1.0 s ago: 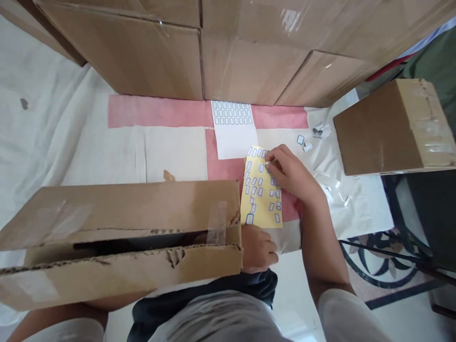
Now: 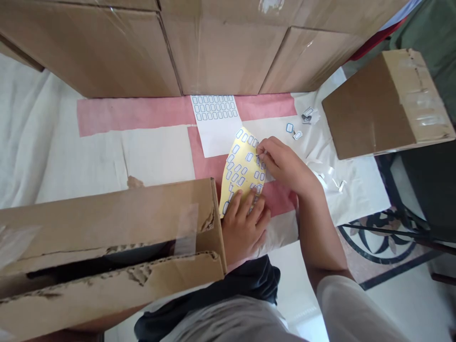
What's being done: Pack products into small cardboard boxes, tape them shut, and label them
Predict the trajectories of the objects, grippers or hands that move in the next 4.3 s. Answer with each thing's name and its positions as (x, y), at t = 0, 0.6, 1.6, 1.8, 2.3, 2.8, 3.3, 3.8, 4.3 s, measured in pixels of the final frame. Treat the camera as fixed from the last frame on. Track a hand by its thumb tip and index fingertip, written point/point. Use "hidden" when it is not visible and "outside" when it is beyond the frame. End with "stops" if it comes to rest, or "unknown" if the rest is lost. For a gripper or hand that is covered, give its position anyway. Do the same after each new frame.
long cardboard box with taped flaps: (114, 256) (114, 256) (114, 256) (114, 256) (118, 247) (102, 262) (48, 290) hidden outside
yellow label sheet: (244, 173) (242, 176) (245, 184) stops
small blue-bordered label: hidden (259, 156) (253, 197) (257, 196) (254, 194) (236, 213) hidden hidden hidden
left hand: (266, 228)/(269, 212) (266, 228)/(267, 211) (276, 277)/(266, 275) (275, 275)/(266, 273) (273, 275)/(264, 273) (272, 270)/(261, 273) (271, 278)/(264, 281) unknown
right hand: (265, 156)/(261, 159) (259, 158)/(259, 160) (228, 215)/(234, 214) (225, 221)/(232, 219) (216, 225)/(205, 180) (217, 238)/(198, 191) (197, 283)/(183, 215) (192, 271)/(213, 278) (194, 262)/(204, 251)

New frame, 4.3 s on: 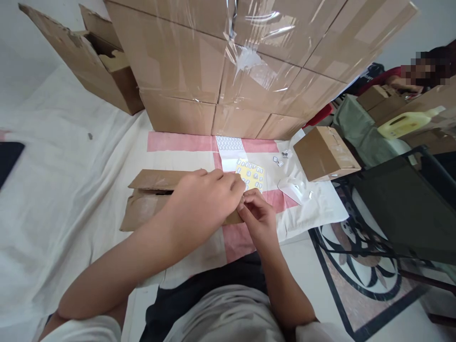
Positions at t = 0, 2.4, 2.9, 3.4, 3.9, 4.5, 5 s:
long cardboard box with taped flaps: (167, 198) (347, 202) (317, 143) (313, 139) stops
cardboard box with torn flaps: (93, 62) hidden hidden (101, 58) (35, 67) outside outside
printed snack packet: hidden hidden hidden hidden (108, 37) (133, 55) outside
left hand: (221, 194)/(227, 197) (217, 212)/(217, 204) (213, 200)/(212, 196) (120, 96)/(90, 56) (56, 100)/(51, 101) (24, 133)/(10, 105) (24, 127)/(22, 119)
right hand: (238, 204)/(239, 206) (353, 222)/(378, 223) (316, 151)/(333, 151) (296, 132)/(324, 110) (165, 135)/(151, 111) (118, 68)/(129, 62) outside

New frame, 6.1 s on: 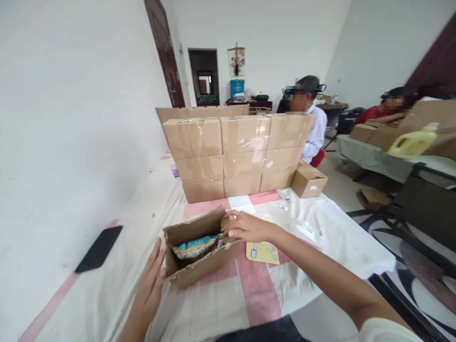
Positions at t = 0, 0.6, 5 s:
cardboard box with torn flaps: (202, 247) (204, 237) (214, 230)
left hand: (164, 266)/(170, 245) (171, 235)/(165, 221) unknown
right hand: (227, 235)/(221, 241) (218, 226)/(221, 205) (316, 241)/(342, 254)

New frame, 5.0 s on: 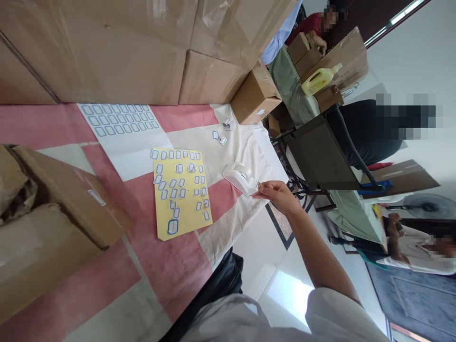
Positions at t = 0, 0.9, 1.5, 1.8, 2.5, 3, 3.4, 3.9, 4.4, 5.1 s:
cardboard box with torn flaps: (50, 223) (50, 223) (50, 223) (50, 223) outside outside outside outside outside outside
yellow label sheet: (181, 193) (181, 193) (181, 193) (181, 193) (181, 193) (181, 193) (181, 193) (181, 193) (183, 188) (176, 178)
strip of clear tape: (258, 188) (247, 284) outside hidden hidden outside outside outside outside outside
right hand: (259, 189)/(276, 196) (260, 299)/(277, 317) outside (193, 252)/(208, 242) (24, 304)/outside (21, 303)/outside (29, 287)/outside (32, 291)/outside (156, 146)/(142, 128) (177, 167)/(180, 149)

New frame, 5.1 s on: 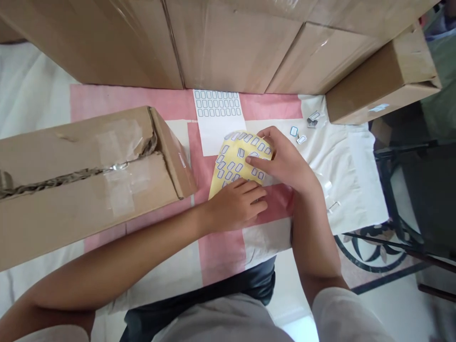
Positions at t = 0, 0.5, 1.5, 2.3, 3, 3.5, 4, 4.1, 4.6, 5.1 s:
small blue-bordered label: (253, 155) (266, 140) (244, 165) (245, 159) (239, 158) (244, 164) (243, 163) (244, 164) (248, 168) (248, 168)
left hand: (258, 208)/(260, 208) (256, 202)/(259, 201) (242, 164)/(243, 169) (244, 162)/(241, 167) (242, 160)/(236, 166) (247, 169)/(242, 176) (245, 165)/(241, 171) (246, 167)/(241, 173) (247, 173)/(244, 181) (248, 173)/(245, 180)
right hand: (247, 157)/(255, 141) (255, 139)/(262, 145) (237, 176)/(246, 162) (242, 174)/(248, 153) (242, 168)/(236, 169) (244, 161)/(254, 178) (244, 166)/(247, 170) (242, 167)/(247, 171) (252, 165)/(261, 177) (255, 168)/(258, 175)

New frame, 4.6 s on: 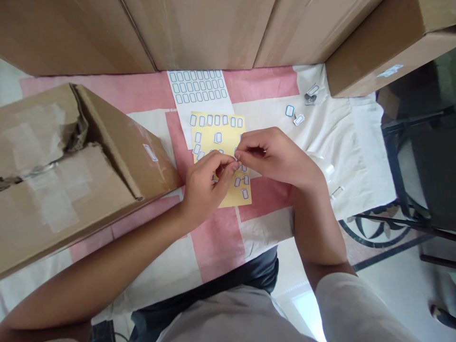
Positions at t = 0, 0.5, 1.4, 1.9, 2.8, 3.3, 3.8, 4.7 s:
left hand: (236, 163)/(233, 172) (237, 163)/(235, 171) (230, 162)/(231, 170) (230, 162)/(228, 172) (227, 164)/(225, 172) (230, 166)/(229, 175) (226, 165)/(226, 173) (223, 163)/(222, 170)
right hand: (241, 154)/(251, 166) (244, 157)/(248, 164) (241, 159)/(246, 165) (239, 160)/(244, 168) (242, 160)/(248, 167) (236, 163)/(246, 170) (234, 162)/(244, 169) (231, 160)/(243, 167)

